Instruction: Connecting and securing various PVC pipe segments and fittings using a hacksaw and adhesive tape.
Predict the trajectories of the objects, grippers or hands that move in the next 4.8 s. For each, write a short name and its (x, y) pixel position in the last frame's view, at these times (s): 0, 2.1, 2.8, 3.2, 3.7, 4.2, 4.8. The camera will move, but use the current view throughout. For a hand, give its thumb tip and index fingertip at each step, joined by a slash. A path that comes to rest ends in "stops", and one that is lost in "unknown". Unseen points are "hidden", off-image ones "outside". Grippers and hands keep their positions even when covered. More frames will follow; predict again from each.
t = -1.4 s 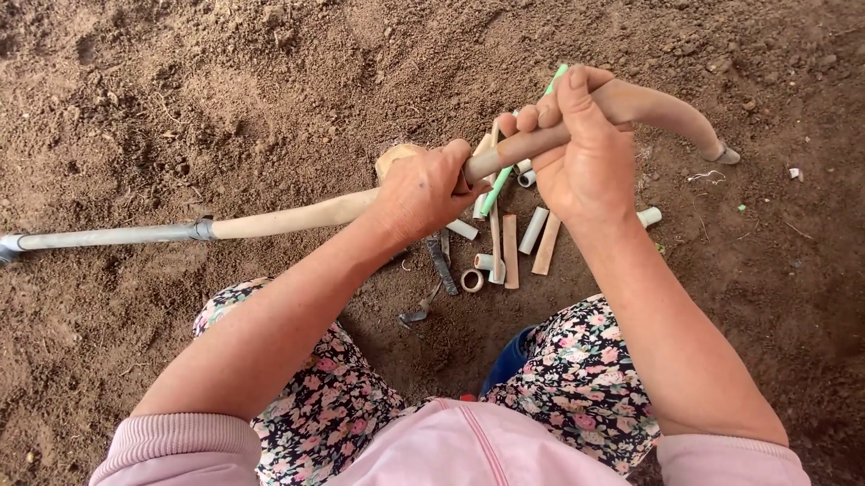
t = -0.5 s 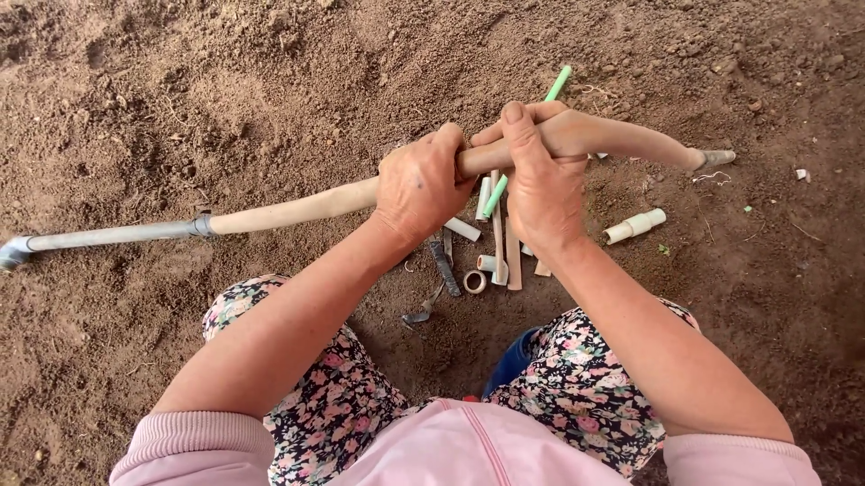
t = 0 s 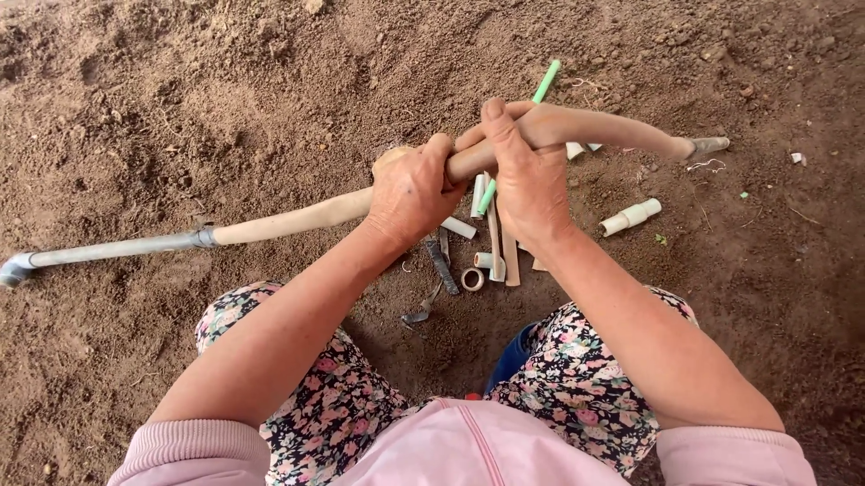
tan hose with grey pipe and elbow: (250, 231) (322, 213) (323, 227) (313, 212) (298, 219) (299, 227) (302, 233)
tan hose with dark pipe end: (595, 127) (545, 98) (576, 86) (661, 62) (697, 54) (686, 66) (686, 65)
left hand: (460, 173)/(442, 166) (479, 138)/(483, 152) (464, 220)/(458, 186) (468, 181)/(458, 178) (499, 157)/(489, 137) (525, 175)/(494, 163) (524, 163)/(494, 153)
right hand: (497, 96)/(483, 143) (567, 109)/(575, 110) (619, 49)/(580, 63) (614, 65)/(599, 79) (593, 52)/(580, 66) (584, 59)/(583, 81) (581, 53)/(577, 69)

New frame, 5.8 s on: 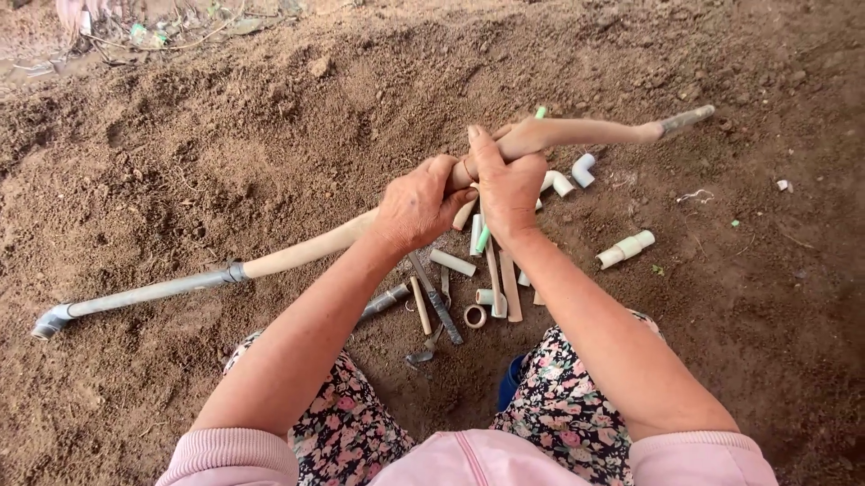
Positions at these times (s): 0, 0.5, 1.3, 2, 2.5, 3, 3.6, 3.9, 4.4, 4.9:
tan hose with grey pipe and elbow: (273, 262) (267, 264) (270, 265) (272, 274) (281, 263) (271, 260) (264, 270) (242, 273) (224, 263) (214, 286)
tan hose with dark pipe end: (581, 131) (581, 132) (602, 118) (667, 68) (647, 85) (620, 137) (605, 144) (597, 152) (577, 155) (554, 198)
left hand: (470, 193)/(454, 170) (472, 199)/(450, 182) (470, 197)/(444, 191) (473, 214)/(454, 178) (433, 230)/(417, 219) (428, 237)/(415, 217) (409, 244)/(402, 229) (398, 248)/(386, 231) (359, 230)/(359, 217) (361, 185)/(354, 143)
right hand: (472, 126)/(486, 144) (509, 115)/(480, 135) (598, 88)/(600, 92) (607, 67)/(621, 69) (603, 69)/(617, 72) (647, 111)/(643, 112) (615, 121)/(617, 126) (617, 129)/(642, 139) (595, 130)/(598, 131) (605, 116)/(613, 112)

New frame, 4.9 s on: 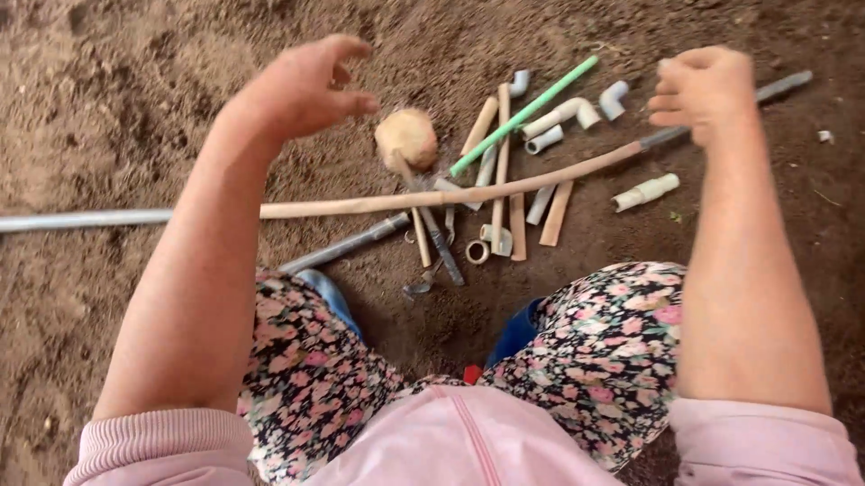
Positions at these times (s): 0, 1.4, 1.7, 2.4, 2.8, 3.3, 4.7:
tan hose with grey pipe and elbow: (165, 216) (165, 216) (165, 216) (165, 216) (165, 216) (226, 179) (232, 117)
tan hose with dark pipe end: (601, 162) (601, 162) (601, 162) (601, 162) (601, 162) (601, 162) (554, 88)
rusty hacksaw blade: (430, 223) (430, 223) (430, 223) (430, 223) (430, 223) (430, 223) (395, 228)
right hand: (666, 68)/(674, 66) (658, 166)/(669, 144) (743, 220)/(753, 191) (435, 320)/(439, 302) (473, 303)/(474, 305) (579, 189)/(587, 198) (405, 262)/(412, 235)

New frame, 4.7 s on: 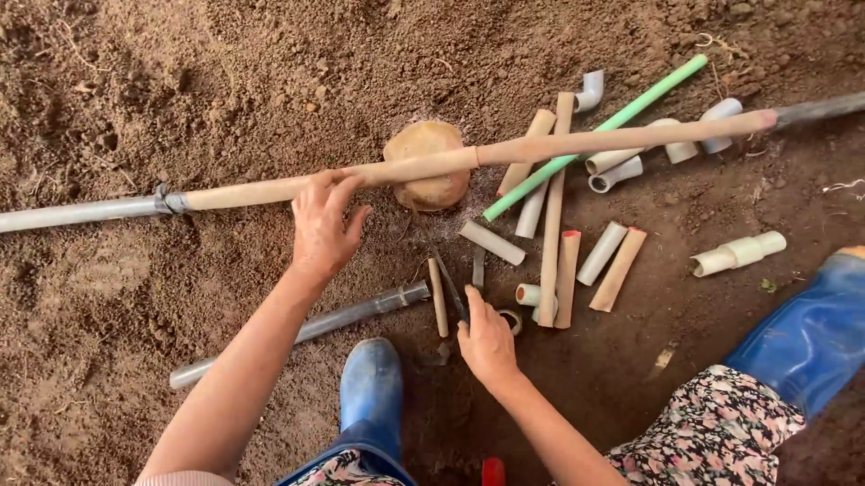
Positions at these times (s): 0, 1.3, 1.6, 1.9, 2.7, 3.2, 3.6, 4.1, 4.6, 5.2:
tan hose with grey pipe and elbow: (214, 197) (206, 198) (220, 207) (217, 203) (262, 208) stops
tan hose with dark pipe end: (716, 127) (695, 126) (695, 119) (690, 116) (603, 144) stops
rusty hacksaw blade: (453, 290) (648, 293) (654, 288) stops
green pipe: (597, 132) (597, 132) (603, 128) (656, 113) (606, 181) stops
grey PVC pipe: (304, 331) (304, 331) (304, 331) (304, 331) (321, 338) (315, 307) (332, 346) stops
dark rubber strip: (477, 270) (477, 270) (477, 270) (477, 270) (477, 270) (477, 270) (473, 294) (436, 276) (419, 268) (433, 269)
white PVC elbow: (537, 298) (537, 298) (537, 298) (537, 298) (557, 301) (543, 245) stops
short tan hose piece: (527, 151) (527, 151) (527, 151) (545, 177) (531, 206) stops
long thin tan tube: (554, 207) (554, 207) (554, 207) (595, 160) (613, 219) stops
short white pipe piece: (532, 208) (532, 208) (555, 198) (588, 183) (584, 216) stops
flattened tan hose offcut: (566, 279) (566, 279) (566, 279) (584, 316) (593, 287) stops
short white pipe piece: (601, 254) (601, 254) (601, 254) (630, 251) (623, 259) stops
light tan hose offcut: (618, 269) (618, 269) (618, 269) (647, 262) (641, 273) stops
left hand: (369, 204)/(360, 179) (449, 169)/(441, 158) (433, 174)/(426, 163) (433, 169)/(424, 163) (383, 328)/(367, 301) (360, 289)/(349, 278) (434, 300)/(435, 296) (455, 277)/(452, 285) (403, 235)/(400, 245) (445, 285)/(429, 279)
right hand: (464, 324)/(469, 287) (623, 320)/(647, 309) (488, 218)/(499, 200) (570, 212)/(570, 205) (539, 317)/(562, 287) (508, 296)/(517, 279) (476, 308)/(477, 302) (466, 322)/(464, 310) (467, 325)/(461, 319) (475, 314)/(472, 309)

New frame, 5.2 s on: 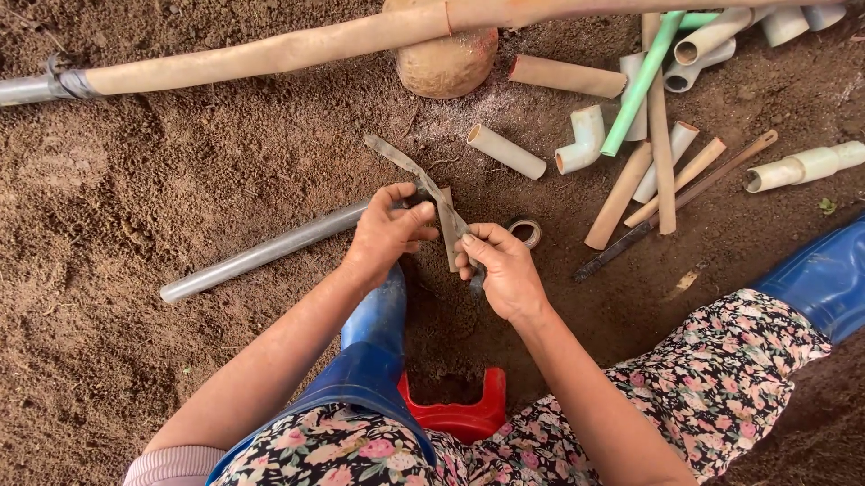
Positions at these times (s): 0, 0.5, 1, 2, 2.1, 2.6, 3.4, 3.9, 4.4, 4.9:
dark rubber strip: (446, 209) (454, 222) (472, 189) (468, 192) (468, 190) (480, 204) (470, 194) (481, 197) stops
left hand: (432, 204)/(411, 194) (453, 206)/(437, 176) (461, 205)/(455, 165) (459, 205)/(455, 163) (458, 202)/(451, 162) (462, 201)/(452, 172) (451, 199)/(456, 196) (460, 209)/(467, 210) (453, 203)/(456, 209) (459, 215)/(462, 211)
right hand: (464, 237)/(461, 232) (456, 239)/(455, 228) (478, 198)/(474, 192) (481, 200)/(472, 194) (482, 200)/(473, 199) (475, 203)/(472, 199) (476, 204)/(472, 205) (483, 212)/(475, 215) (475, 219)/(477, 199) (482, 207)/(480, 207)

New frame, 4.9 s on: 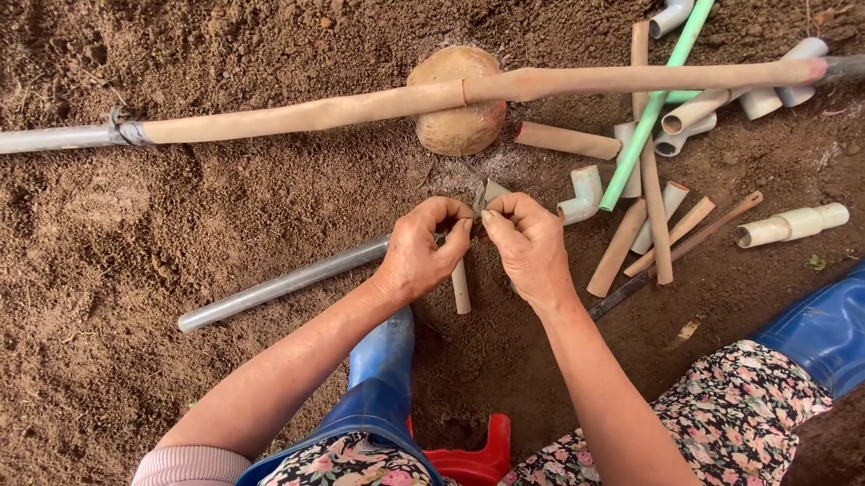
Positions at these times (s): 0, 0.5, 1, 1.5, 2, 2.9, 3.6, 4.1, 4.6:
dark rubber strip: (478, 207) (475, 206) (472, 202) (477, 194) (469, 205) (499, 212) (498, 224) (499, 214) (493, 212)
left hand: (464, 223)/(467, 221) (466, 214)/(469, 220) (465, 225)/(466, 228) (470, 210)/(469, 204) (463, 190)/(462, 184) (485, 248)/(478, 231) (470, 224)/(486, 244) (448, 216)/(449, 206) (482, 222)/(482, 216)
right hand: (487, 218)/(484, 217) (485, 222)/(481, 226) (478, 215)/(474, 217) (490, 196)/(484, 200) (464, 221)/(466, 221) (520, 167)/(518, 182) (544, 158)/(540, 169) (560, 157)/(557, 167) (533, 165)/(530, 173)

